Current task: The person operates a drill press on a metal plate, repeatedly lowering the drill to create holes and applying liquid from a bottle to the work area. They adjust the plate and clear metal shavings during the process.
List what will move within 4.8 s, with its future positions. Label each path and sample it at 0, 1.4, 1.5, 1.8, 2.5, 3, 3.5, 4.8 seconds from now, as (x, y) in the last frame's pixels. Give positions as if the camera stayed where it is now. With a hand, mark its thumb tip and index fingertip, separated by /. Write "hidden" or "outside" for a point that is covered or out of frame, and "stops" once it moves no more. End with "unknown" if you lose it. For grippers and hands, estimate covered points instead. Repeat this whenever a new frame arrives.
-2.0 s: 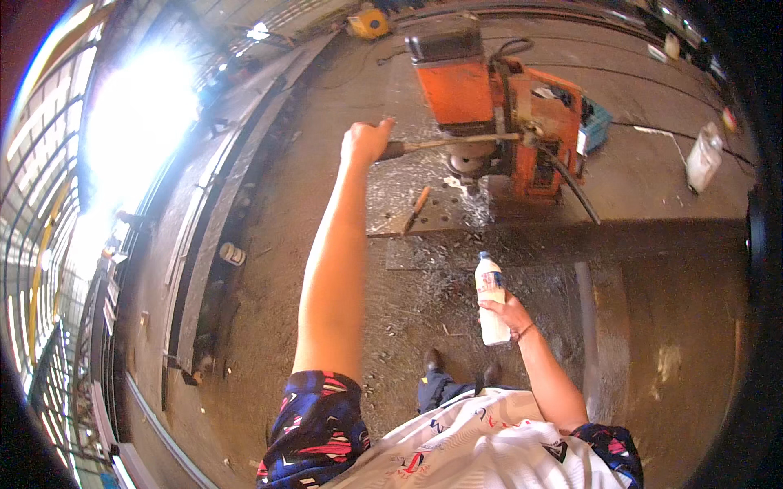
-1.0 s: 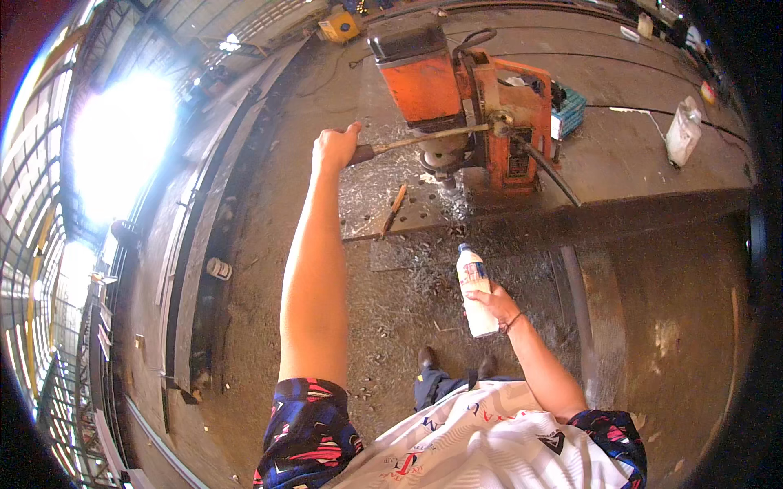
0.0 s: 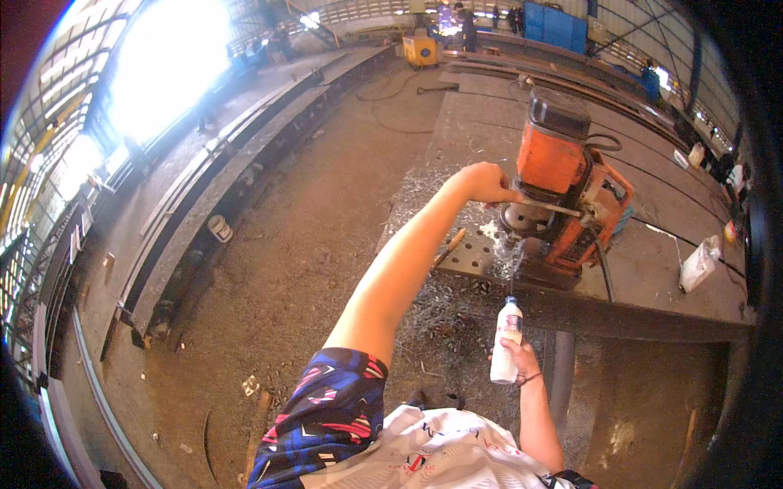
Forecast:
drill press feed handle with black grips: (544, 205) (543, 210) (544, 210) (544, 209) (540, 206) (499, 199) (558, 210) (550, 208)
left hand: (519, 202)/(500, 197) (519, 207)/(499, 206) (519, 207)/(499, 206) (517, 192)/(501, 190) (492, 322)/(509, 336) (509, 329)/(514, 337) (505, 334)/(511, 342) (500, 333)/(504, 341)
right hand: (504, 341)/(502, 335) (499, 340)/(498, 337) (500, 342)/(497, 338) (501, 341)/(500, 337) (500, 341)/(519, 329) (431, 174)/(448, 165) (431, 204)/(444, 193) (437, 192)/(453, 192)

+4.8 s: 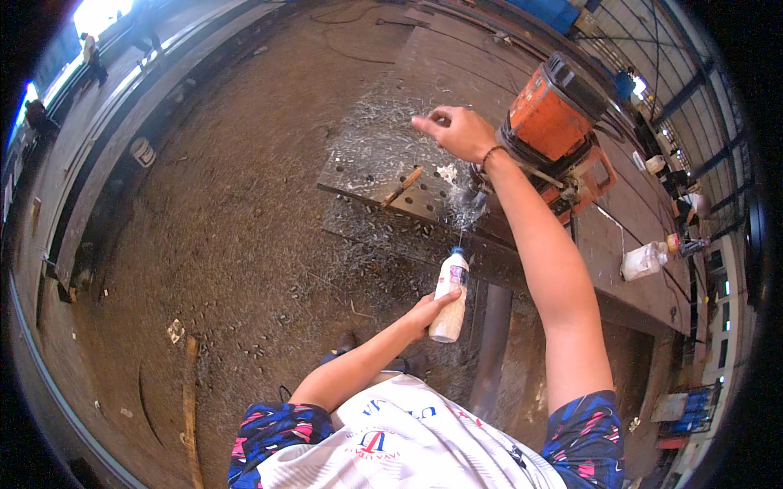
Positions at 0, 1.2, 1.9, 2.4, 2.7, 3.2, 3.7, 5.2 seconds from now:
right hand: (418, 123)/(432, 126) (416, 143)/(430, 140) (414, 144)/(428, 142) (418, 145)/(432, 141) (416, 146)/(428, 143) (414, 145)/(427, 142) (412, 146)/(427, 143) (420, 141)/(434, 139)

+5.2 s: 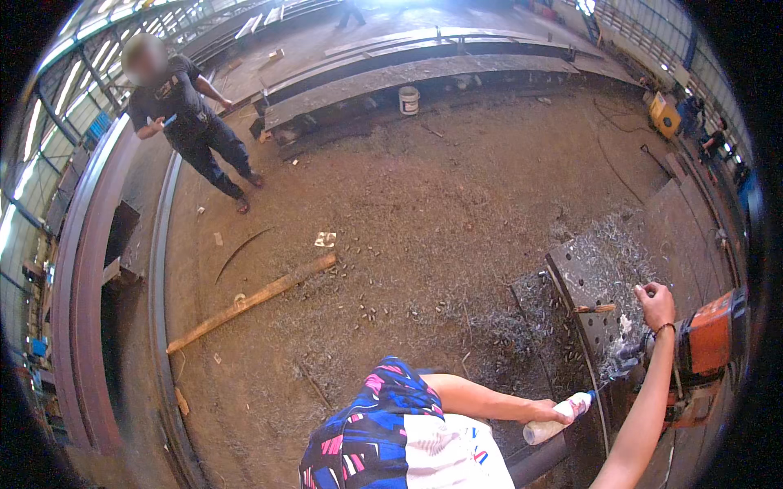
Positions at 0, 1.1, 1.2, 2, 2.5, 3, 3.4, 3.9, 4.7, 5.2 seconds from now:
plastic bottle of white coolant with blue cap: (559, 417) (559, 415) (559, 417) (554, 414) (553, 415) (554, 412) (555, 406) (550, 407) (548, 406) (553, 412)
left hand: (568, 422)/(560, 423) (570, 415)/(563, 414) (570, 418)/(563, 417) (564, 414)/(556, 416) (565, 415)/(555, 416) (566, 411)/(557, 410) (566, 407)/(561, 406) (563, 409)/(554, 404) (556, 407)/(550, 407) (562, 415)/(555, 408)
right hand: (639, 287)/(645, 292) (645, 272)/(649, 282) (644, 274)/(646, 285) (646, 279)/(649, 289) (635, 295)/(639, 294) (638, 299)/(642, 300) stops

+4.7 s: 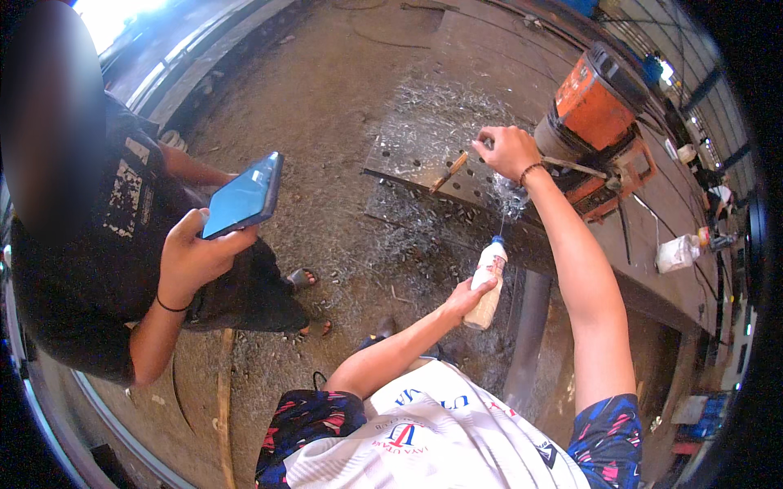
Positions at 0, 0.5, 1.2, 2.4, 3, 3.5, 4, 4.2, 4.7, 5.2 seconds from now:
plastic bottle of white coolant with blue cap: (486, 284) (495, 283) (493, 283) (479, 280) (490, 279) (498, 283) (502, 284) (502, 281) (496, 278) (494, 249)
drill press feed handle with black grips: (565, 164) (570, 169) (566, 168) (564, 167) (557, 167) (551, 163) (550, 161) (552, 163) (559, 170) (553, 167)
left hand: (494, 280)/(490, 281) (505, 281)/(496, 277) (502, 281)/(493, 278) (490, 280)/(480, 274) (500, 276)/(493, 272) (508, 281)/(501, 276) (513, 281)/(504, 277) (513, 278)/(504, 273) (507, 277)/(501, 272) (489, 273)/(492, 270)
right hand: (477, 144)/(483, 143) (483, 145)/(491, 143) (484, 145)/(492, 145) (481, 144)/(488, 142) (472, 147)/(480, 146) (459, 144)/(468, 140) (459, 144)/(467, 138) (459, 146)/(468, 141) (470, 147)/(475, 144) (462, 144)/(468, 145)

